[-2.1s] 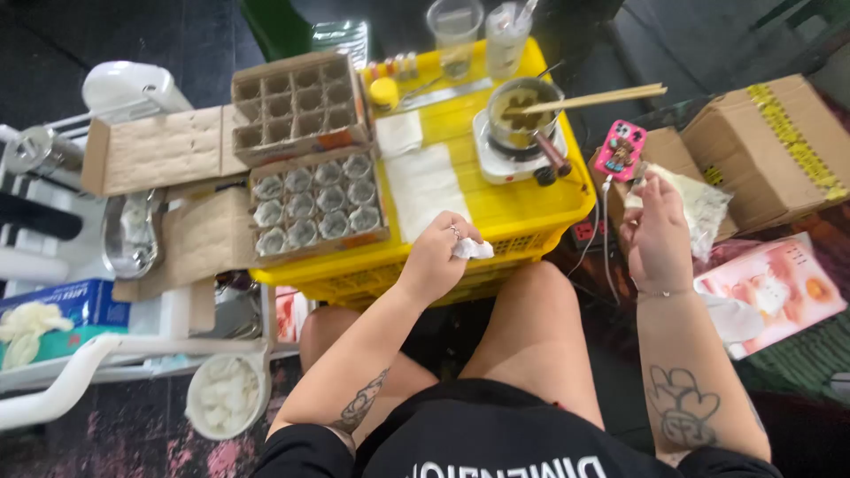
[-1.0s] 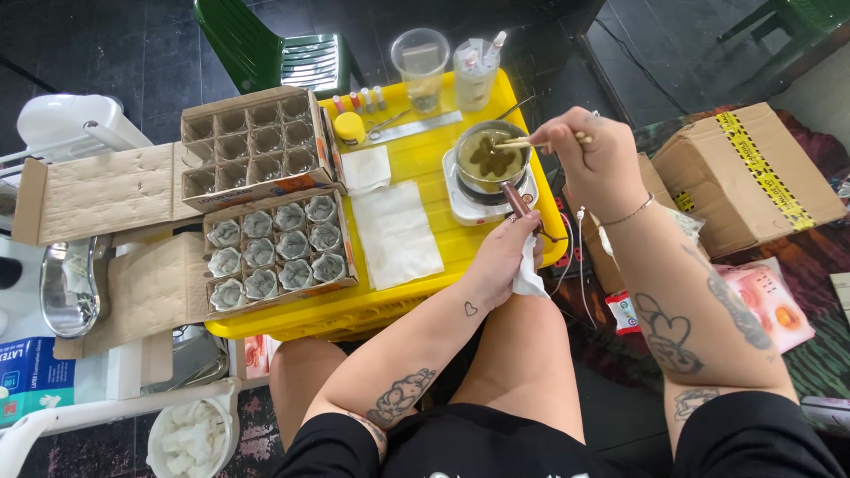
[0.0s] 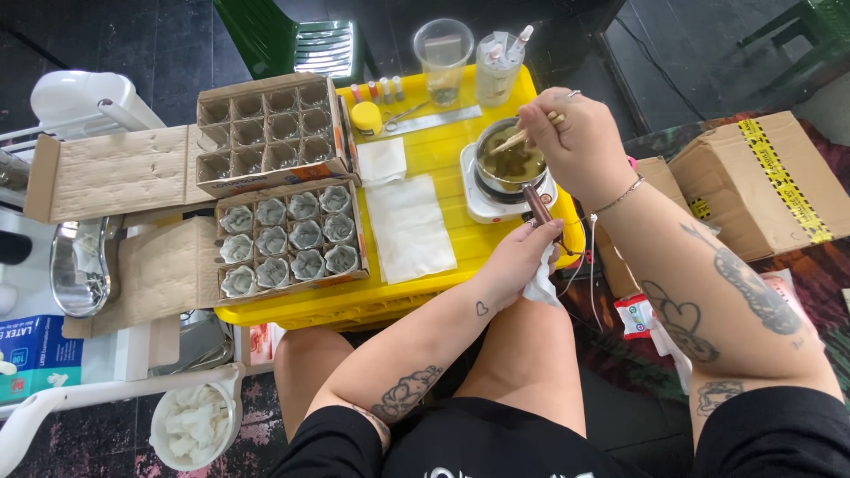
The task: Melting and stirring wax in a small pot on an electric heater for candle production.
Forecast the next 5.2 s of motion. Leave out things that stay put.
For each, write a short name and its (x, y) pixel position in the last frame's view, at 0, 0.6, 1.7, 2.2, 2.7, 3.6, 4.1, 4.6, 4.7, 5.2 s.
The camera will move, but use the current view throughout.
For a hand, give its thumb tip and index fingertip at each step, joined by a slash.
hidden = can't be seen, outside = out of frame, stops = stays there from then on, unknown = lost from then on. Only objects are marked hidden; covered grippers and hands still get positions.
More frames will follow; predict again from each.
pair of wooden chopsticks: (526, 133) (563, 144) (550, 149) (560, 137) (540, 147) (535, 156) (580, 136) (584, 143) (587, 138) (585, 118)
right hand: (525, 109)/(525, 128) (567, 105)/(574, 137) (555, 123)/(554, 137) (559, 120)/(566, 131) (549, 129)/(548, 140) (537, 136)/(540, 145) (591, 104)/(586, 130) (625, 110)/(609, 142) (633, 108)/(614, 137) (608, 83)/(596, 109)

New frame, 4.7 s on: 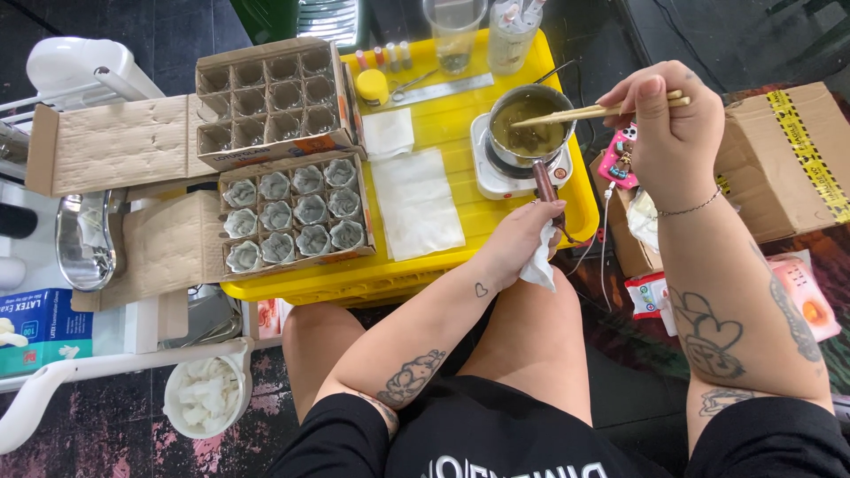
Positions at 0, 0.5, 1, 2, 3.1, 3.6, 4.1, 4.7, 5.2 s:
pair of wooden chopsticks: (598, 113) (596, 92) (601, 109) (588, 134) (597, 140) (615, 139) (631, 133) (635, 126) (626, 127)
left hand: (559, 202)/(556, 218) (560, 205)/(558, 219) (558, 201)/(557, 218) (563, 204)/(564, 218) (569, 206)/(572, 219) (569, 206)/(570, 218) (568, 201)/(571, 216) stops
right hand: (649, 80)/(627, 112) (623, 52)/(609, 81) (627, 70)/(608, 118) (600, 114)/(598, 147) (616, 131)/(607, 161) (665, 106)/(650, 111) (707, 106)/(685, 108) (711, 98)/(688, 102) (691, 91)/(668, 99)

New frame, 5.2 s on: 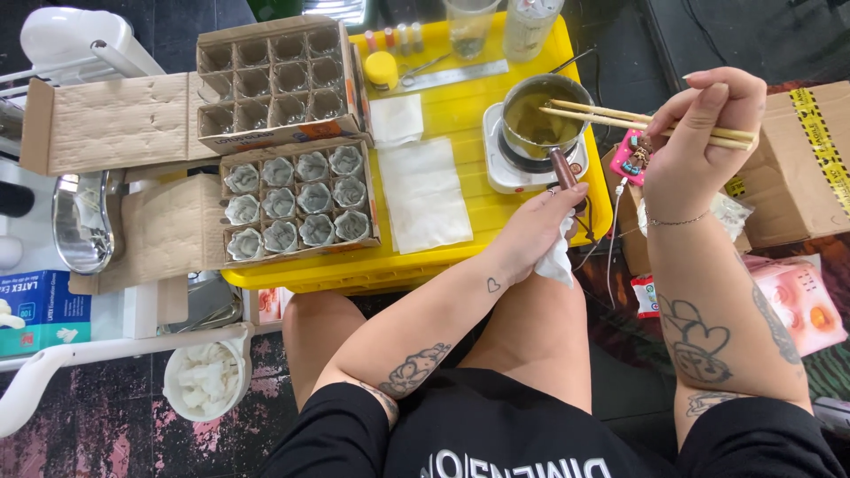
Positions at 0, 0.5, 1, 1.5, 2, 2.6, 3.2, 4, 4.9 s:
pair of wooden chopsticks: (644, 122) (632, 126) (620, 127) (646, 113) (632, 114) (432, 127) (403, 120) (600, 97) (623, 124)
crumpled white tissue: (555, 256) (536, 295) (470, 314) (444, 292) (433, 271) (426, 271) (426, 277) (429, 274) (435, 272)
left hand: (580, 186)/(580, 207) (545, 229)/(559, 251) (477, 259)/(482, 269) (452, 238)/(455, 247) (439, 224)/(437, 231) (423, 222)/(432, 235) (428, 231)/(440, 241) (435, 232)/(440, 239) (439, 227)/(442, 236)
right hand: (716, 86)/(690, 94) (704, 88)/(681, 96) (688, 84)/(666, 94) (722, 77)/(696, 82) (706, 69)/(679, 75) (463, 96)/(455, 97) (406, 95)/(401, 92) (643, 63)/(631, 80) (633, 93)/(621, 116)

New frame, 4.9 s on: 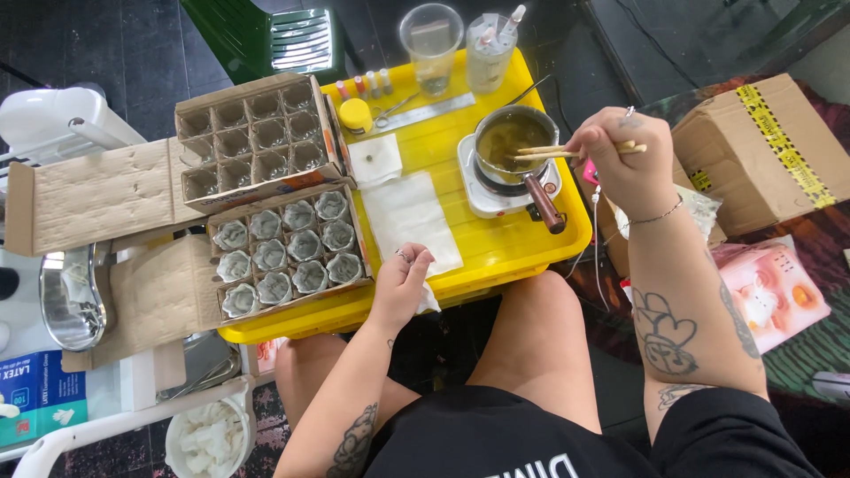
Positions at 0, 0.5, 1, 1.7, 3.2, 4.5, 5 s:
pair of wooden chopsticks: (576, 151) (578, 153) (583, 155) (587, 148) (515, 158) (469, 173) (607, 130)
left hand: (427, 256)/(430, 264) (424, 256)/(429, 261) (425, 255)/(429, 262) (427, 257)/(430, 263) (427, 263)/(428, 270) (407, 255)/(424, 276) (415, 252)/(427, 273)
right hand: (580, 126)/(574, 144) (588, 129)/(583, 148) (599, 129)/(590, 154) (630, 119)/(610, 151) (549, 140)/(541, 160) (501, 146)/(490, 168) (642, 80)/(627, 128)

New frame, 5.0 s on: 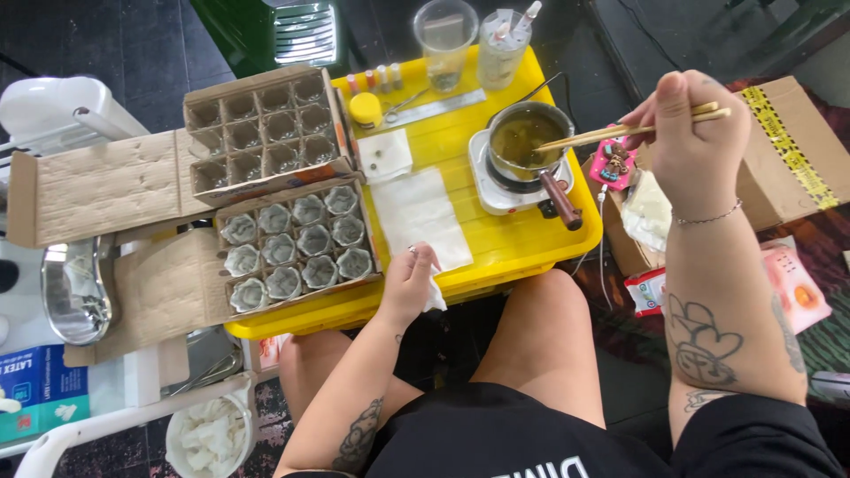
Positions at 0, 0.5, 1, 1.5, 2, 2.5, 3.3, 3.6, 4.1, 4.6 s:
pair of wooden chopsticks: (630, 130) (607, 147) (606, 146) (602, 150) (603, 161) (608, 160) (608, 164) (612, 161) (611, 149) (603, 152)
right hand: (669, 80)/(649, 129) (611, 118)/(606, 140) (623, 122)/(616, 155) (613, 126)/(606, 146) (607, 143)/(606, 156) (623, 136)/(613, 166) (622, 138)/(613, 168) (637, 137)/(627, 175) (650, 130)/(635, 160) (643, 138)/(625, 164)

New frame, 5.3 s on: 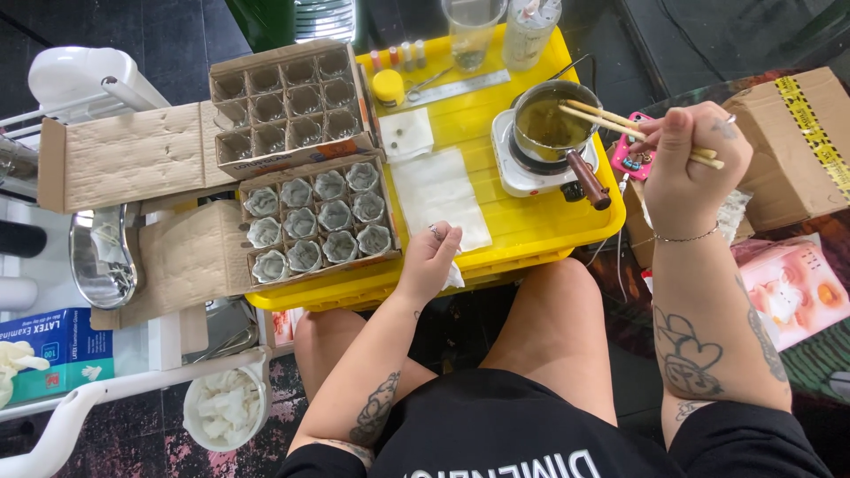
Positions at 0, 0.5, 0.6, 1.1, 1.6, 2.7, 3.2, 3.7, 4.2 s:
pair of wooden chopsticks: (637, 130) (545, 165) (497, 161) (429, 147) (486, 156) (641, 127) (646, 127) stops
right hand: (679, 113)/(655, 144) (594, 176)/(575, 188) (523, 159)/(525, 170) (427, 131)/(440, 154) (495, 146)/(510, 148) (636, 106)/(640, 126) (660, 100)/(658, 139) (647, 114)/(651, 133) (659, 101)/(660, 137)

